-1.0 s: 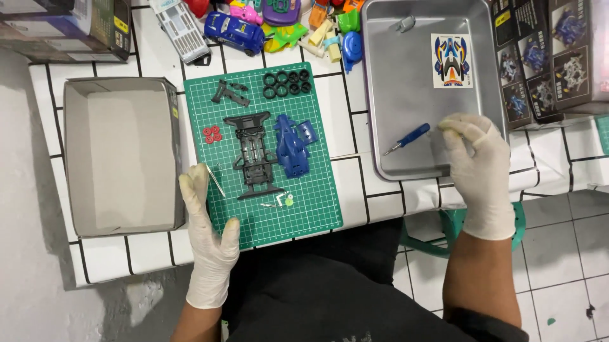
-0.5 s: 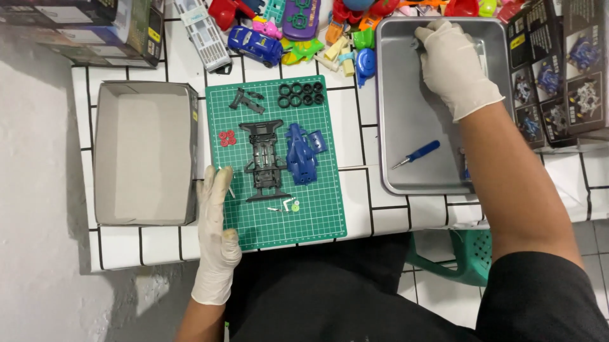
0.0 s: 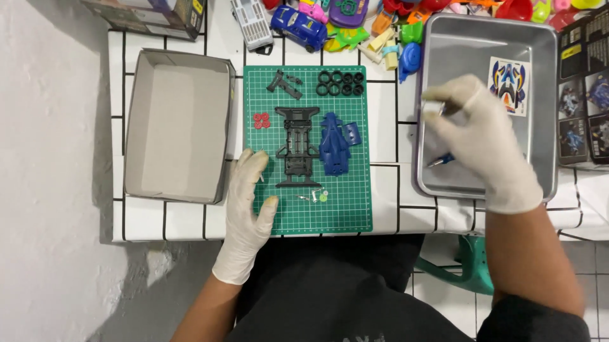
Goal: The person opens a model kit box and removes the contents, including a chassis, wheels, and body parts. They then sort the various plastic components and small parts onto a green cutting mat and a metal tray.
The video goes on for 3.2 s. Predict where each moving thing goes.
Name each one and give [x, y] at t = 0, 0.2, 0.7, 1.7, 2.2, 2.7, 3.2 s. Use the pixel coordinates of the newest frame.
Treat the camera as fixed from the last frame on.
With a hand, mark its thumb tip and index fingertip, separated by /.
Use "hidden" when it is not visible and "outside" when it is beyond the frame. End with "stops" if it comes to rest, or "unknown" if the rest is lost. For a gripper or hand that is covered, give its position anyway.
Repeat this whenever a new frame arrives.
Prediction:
small silver and blue motor: [434, 108] [364, 179] [325, 191] [328, 191] [325, 192] [333, 195] [331, 190]
left hand: [273, 198]/[262, 158] [276, 188]/[270, 165] [281, 191]/[280, 177] [282, 190]/[280, 177] [298, 194]/[292, 175] [335, 185]/[333, 170] [338, 191]/[330, 180]
right hand: [428, 115]/[423, 100] [363, 190]/[352, 169] [328, 196]/[319, 185] [334, 194]/[325, 181] [338, 193]/[326, 183] [343, 196]/[334, 184] [334, 186]/[339, 185]

